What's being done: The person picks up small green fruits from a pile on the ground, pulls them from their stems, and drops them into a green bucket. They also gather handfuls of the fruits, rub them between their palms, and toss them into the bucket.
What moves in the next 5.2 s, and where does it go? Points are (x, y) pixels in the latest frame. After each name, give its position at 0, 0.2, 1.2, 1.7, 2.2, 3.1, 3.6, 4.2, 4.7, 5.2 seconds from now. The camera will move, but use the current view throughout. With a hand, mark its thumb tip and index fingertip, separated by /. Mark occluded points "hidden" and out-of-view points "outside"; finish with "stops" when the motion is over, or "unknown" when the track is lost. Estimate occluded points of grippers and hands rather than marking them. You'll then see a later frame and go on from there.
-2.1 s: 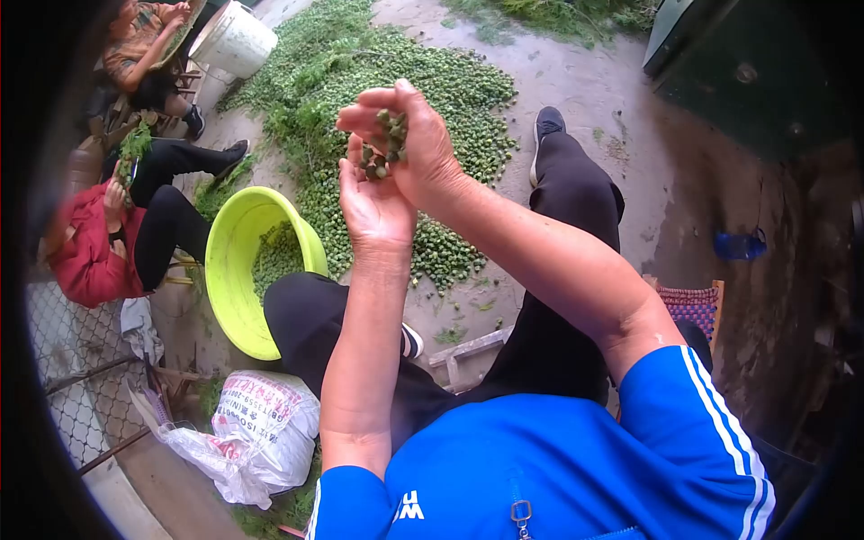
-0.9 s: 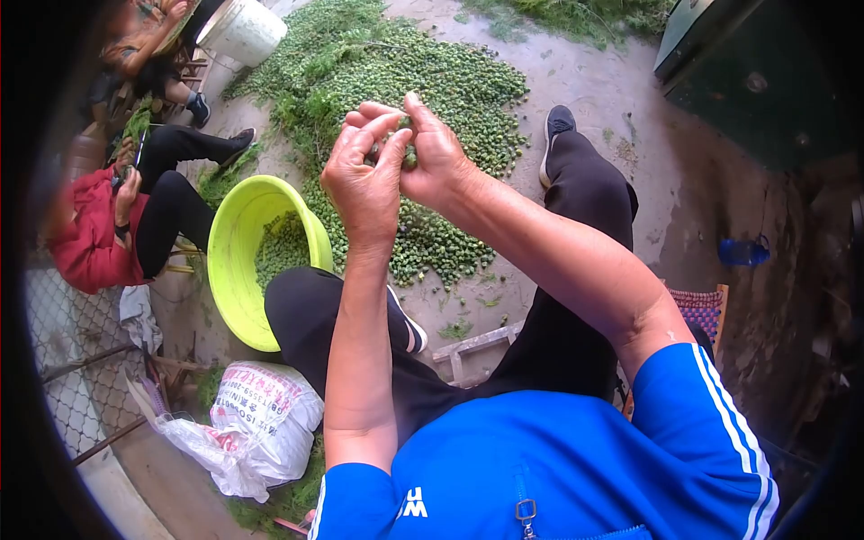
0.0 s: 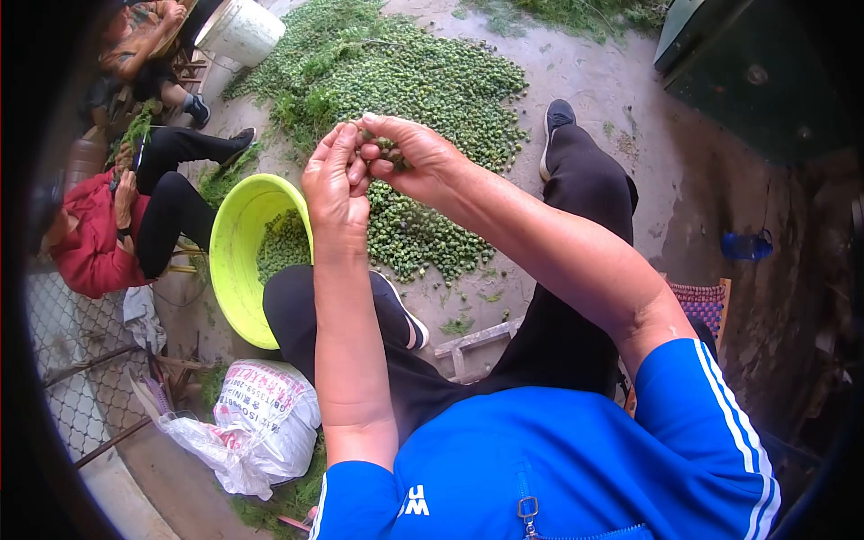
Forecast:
handful of small green fruits: (387, 153) (394, 142) (437, 100) (390, 184) (309, 233) hidden hidden hidden hidden hidden
left hand: (348, 128)/(351, 125) (336, 124)/(338, 129) (361, 164)/(386, 172) (367, 159)/(390, 148) (289, 217)/(297, 198) (386, 244)/(386, 254) (409, 230)/(400, 225) (396, 132)/(404, 126) (434, 200)/(426, 183) (439, 214)/(435, 207)
right hand: (368, 115)/(365, 125) (381, 113)/(376, 119) (465, 56)/(415, 54) (426, 62)/(368, 91) (445, 79)/(413, 83) (448, 80)/(437, 77) (462, 68)/(436, 70) (463, 68)/(440, 66) (473, 61)/(450, 61) (470, 66)/(440, 68)

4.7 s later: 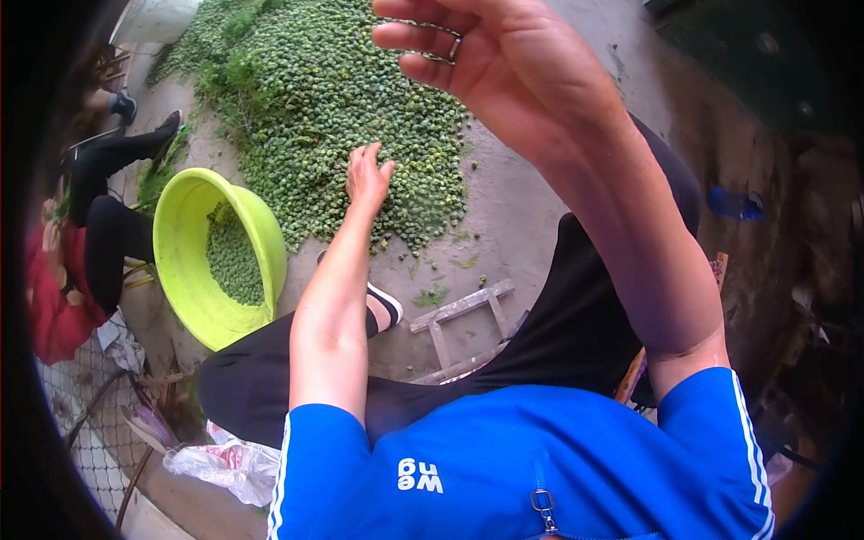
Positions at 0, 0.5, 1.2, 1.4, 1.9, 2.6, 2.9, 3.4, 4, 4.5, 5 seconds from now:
handful of small green fruits: hidden (384, 178) (307, 139) (295, 124) (301, 71) (294, 107) (290, 119) (302, 103) (302, 114) (264, 151) (284, 110)
left hand: (389, 164)/(377, 145) (396, 178)/(390, 170) (188, 135)/(247, 91) (121, 148)/(183, 65) (298, 134)/(266, 122) (239, 116)/(242, 109) (195, 85)/(182, 49) (240, 136)/(243, 103) (273, 127)/(276, 110) (207, 119)/(206, 111) (328, 275)/(329, 268)
right hand: outside outside/(382, 3) (331, 59)/(276, 75) (309, 60)/(261, 71) (312, 16)/(258, 17) (300, 54)/(263, 62) (298, 66)/(261, 74) (324, 40)/(254, 58) (314, 51)/(259, 66) (237, 96)/(233, 113) (256, 49)/(243, 78)

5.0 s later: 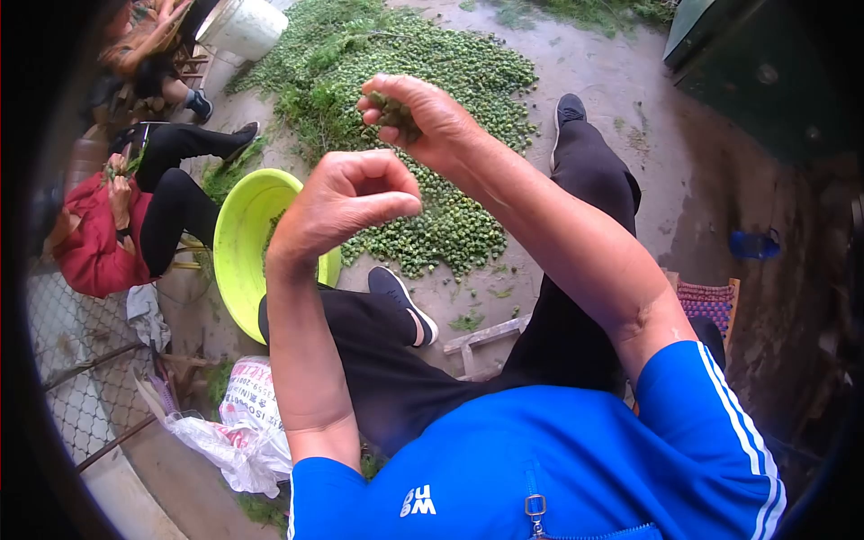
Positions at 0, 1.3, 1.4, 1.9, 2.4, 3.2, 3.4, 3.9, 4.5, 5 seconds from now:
handful of small green fruits: (394, 115) (428, 102) (436, 92) (425, 94) (408, 113) (403, 129) stops
left hand: (416, 198)/(415, 198) (338, 120)/(365, 90) (336, 113)/(363, 89) (186, 197)/(170, 193) (398, 139)/(393, 93) (397, 142)/(397, 112) (402, 144)/(401, 117) (350, 120)/(355, 100) (325, 118)/(346, 108) (396, 140)/(385, 121)
right hand: (384, 73)/(370, 89) (405, 54)/(378, 59) (424, 47)/(392, 52) (443, 55)/(398, 49) (429, 69)/(369, 71) (413, 86)/(362, 95) (414, 88)/(362, 96) (414, 88)/(372, 89) (422, 82)/(367, 87) (417, 80)/(358, 88)

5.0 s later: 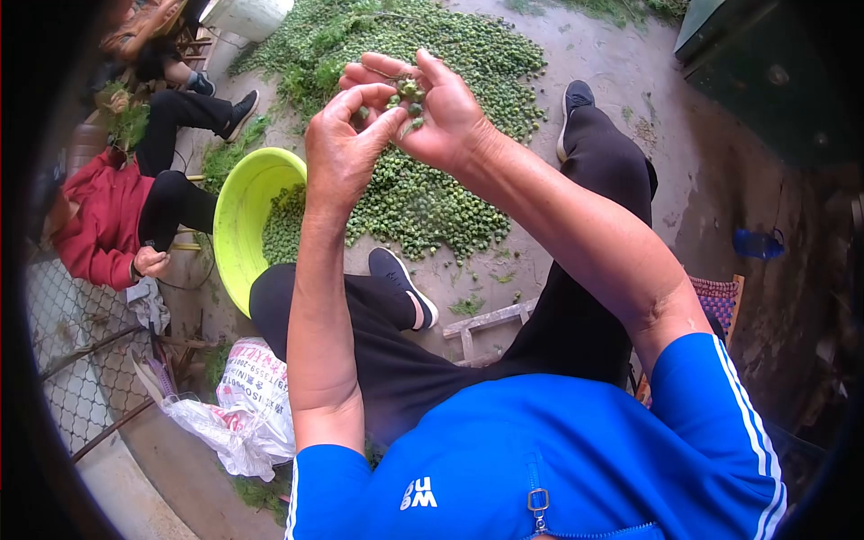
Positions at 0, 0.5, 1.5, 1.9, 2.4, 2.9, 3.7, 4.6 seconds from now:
handful of small green fruits: (408, 100) (412, 101) (389, 102) (385, 108) (395, 123) (383, 119) (363, 113) (337, 110)
left hand: (400, 114)/(390, 95) (357, 107)/(356, 96) (402, 111)/(387, 88) (392, 113)/(386, 96) (380, 120)/(387, 104) (402, 145)/(400, 116) (359, 114)/(370, 97) (303, 102)/(334, 75)
right hand: (423, 55)/(362, 61) (424, 57)/(371, 67) (406, 58)/(349, 77) (405, 61)/(345, 75) (409, 64)/(346, 79) (405, 69)/(346, 96) (399, 80)/(357, 100) (416, 75)/(380, 95)

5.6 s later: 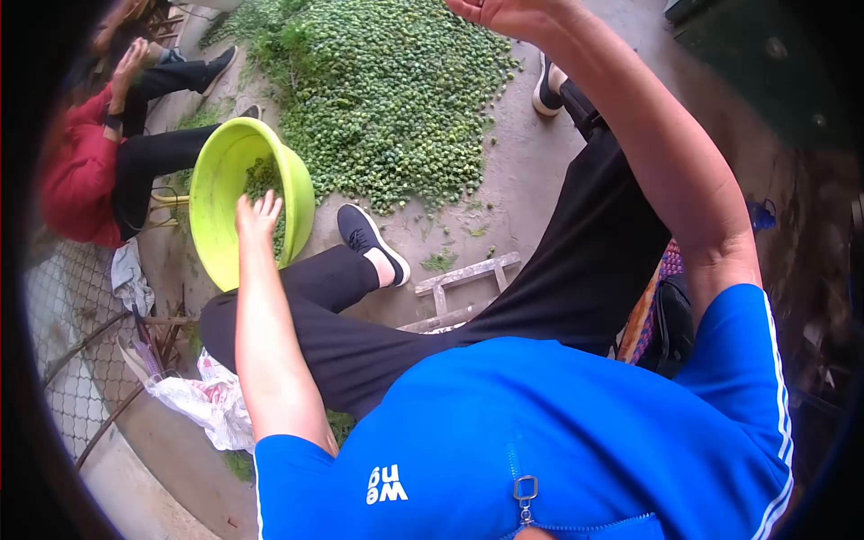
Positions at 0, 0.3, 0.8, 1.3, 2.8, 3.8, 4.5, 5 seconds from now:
handful of small green fruits: hidden hidden hidden hidden (342, 27) (341, 4) (340, 8) (336, 17)
left hand: (241, 192)/(252, 191) (410, 179)/(412, 164) (405, 156)/(423, 148) (397, 128)/(400, 110) (224, 2)/outside outside outside outside

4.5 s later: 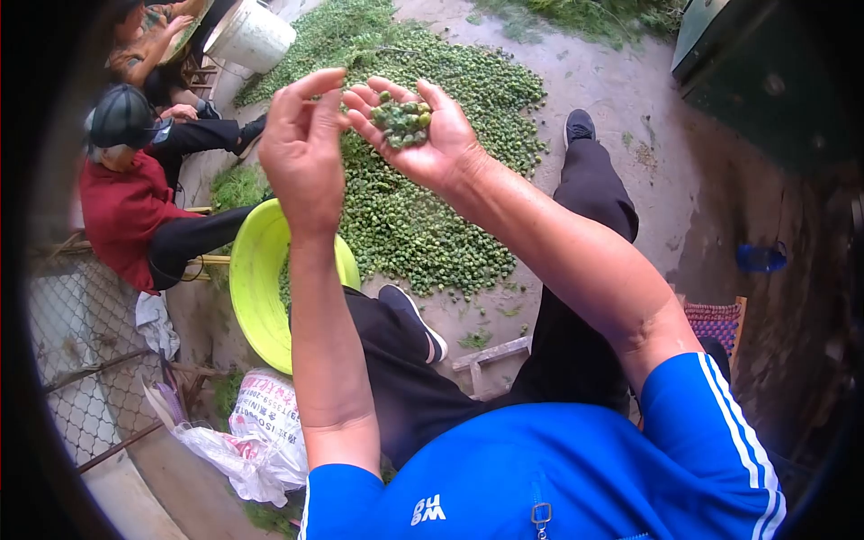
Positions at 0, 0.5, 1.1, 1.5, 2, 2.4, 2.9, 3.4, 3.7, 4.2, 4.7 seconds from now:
handful of small green fruits: (401, 121) (399, 134) (392, 157) (399, 149) (403, 147) (405, 142) (399, 150) (404, 146) (404, 150) (396, 157) (402, 161)
left hand: (344, 94)/(343, 72) (357, 117)/(367, 102) (373, 136)/(376, 127) (321, 119)/(334, 120) (367, 123)/(369, 116) (386, 138)/(390, 127) (384, 152)/(381, 147) (360, 136)/(374, 130) (335, 125)/(362, 113) (349, 132)/(333, 100) (356, 150)/(341, 103)
right hand: (422, 83)/(376, 80) (395, 101)/(376, 110) (381, 119)/(369, 135) (389, 112)/(354, 132) (404, 102)/(367, 128) (407, 97)/(370, 121) (395, 106)/(365, 132) (405, 103)/(366, 127) (388, 111)/(371, 131) (366, 123)/(357, 139) (362, 135)/(364, 137)

